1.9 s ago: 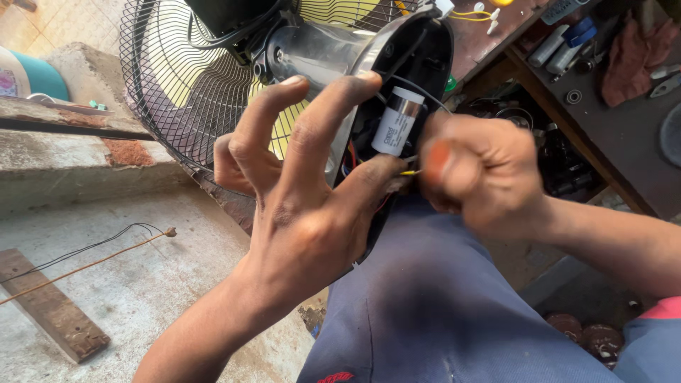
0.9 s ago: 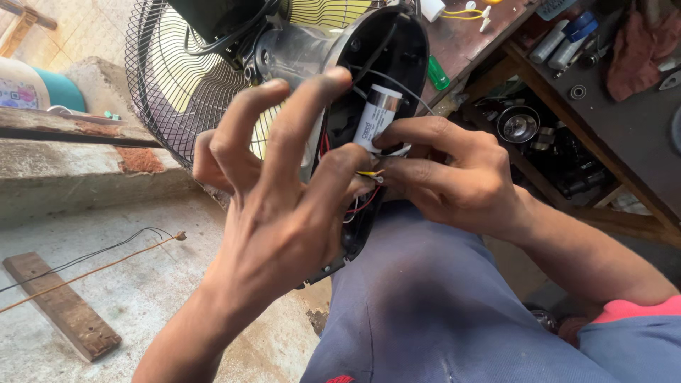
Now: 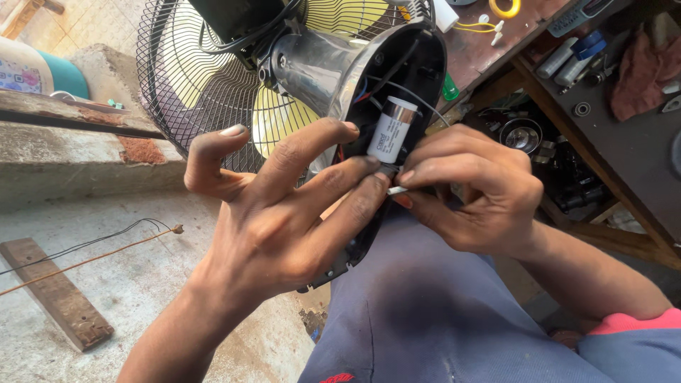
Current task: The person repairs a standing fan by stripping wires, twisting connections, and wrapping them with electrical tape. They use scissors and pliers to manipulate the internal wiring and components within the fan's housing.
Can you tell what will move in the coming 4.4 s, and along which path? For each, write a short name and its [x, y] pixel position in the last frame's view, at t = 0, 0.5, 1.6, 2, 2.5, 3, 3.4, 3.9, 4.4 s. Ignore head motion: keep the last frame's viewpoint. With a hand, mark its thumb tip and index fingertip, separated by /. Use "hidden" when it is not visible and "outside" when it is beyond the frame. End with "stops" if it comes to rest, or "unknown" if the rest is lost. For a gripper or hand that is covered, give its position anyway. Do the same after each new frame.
black fan with yellow blades: [311, 69] [312, 69] [315, 55] [332, 46] [345, 57] [354, 57] [356, 58] [355, 53] [352, 52]
white and silver cylindrical capacitor: [392, 130] [396, 131] [392, 124] [405, 117] [422, 122] stops
thin grey wire: [416, 97] [416, 97] [433, 107] [438, 107] [423, 124] [421, 132] [424, 130] [436, 126] [430, 128]
left hand: [359, 190]/[369, 188] [350, 191]/[362, 190] [361, 193]/[378, 195] [437, 174]/[443, 156] [426, 190]/[426, 191] [436, 207]/[419, 188] [440, 209]/[419, 182] [425, 210]/[385, 196] [429, 211]/[412, 192]
right hand: [396, 195]/[410, 173] [400, 188]/[405, 177] [495, 133]/[492, 119] [481, 179]/[474, 156] [459, 146]/[447, 130] [433, 159]/[432, 151] [430, 191]/[427, 174] [437, 189]/[423, 174] [438, 202]/[434, 179]

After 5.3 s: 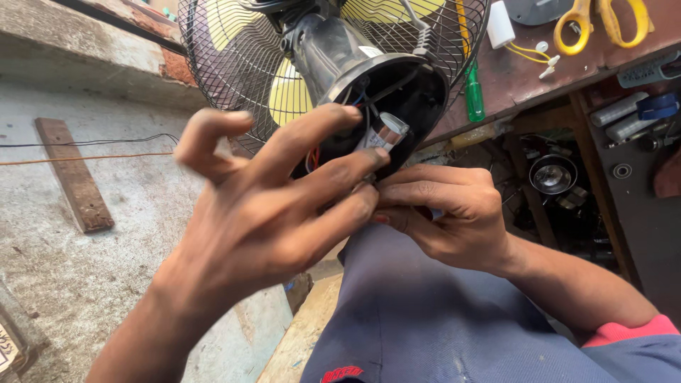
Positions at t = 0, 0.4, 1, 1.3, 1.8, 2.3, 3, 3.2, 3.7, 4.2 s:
black fan with yellow blades: [325, 55] [323, 49] [332, 45] [319, 42] [321, 50] [311, 58] [332, 75] [317, 67] [318, 50] [315, 48]
white and silver cylindrical capacitor: [383, 136] [378, 127] [370, 125] [359, 133] [350, 139] [354, 144] [365, 153] [349, 144] [349, 134] [350, 134]
left hand: [353, 201]/[358, 204] [359, 189]/[351, 193] [369, 181]/[356, 166] [341, 182]/[355, 164] [324, 182]/[342, 170] [316, 203]/[336, 191] [320, 196]/[337, 193] [314, 186]/[325, 183] [312, 181]/[303, 181] [310, 185]/[298, 179]
right hand: [380, 210]/[379, 193] [378, 203]/[376, 187] [360, 203]/[368, 189] [352, 201]/[361, 189] [343, 201]/[350, 189] [347, 221]/[357, 207] [363, 204]/[377, 185] [339, 205]/[355, 187] [337, 198]/[353, 185] [345, 189]/[358, 179]

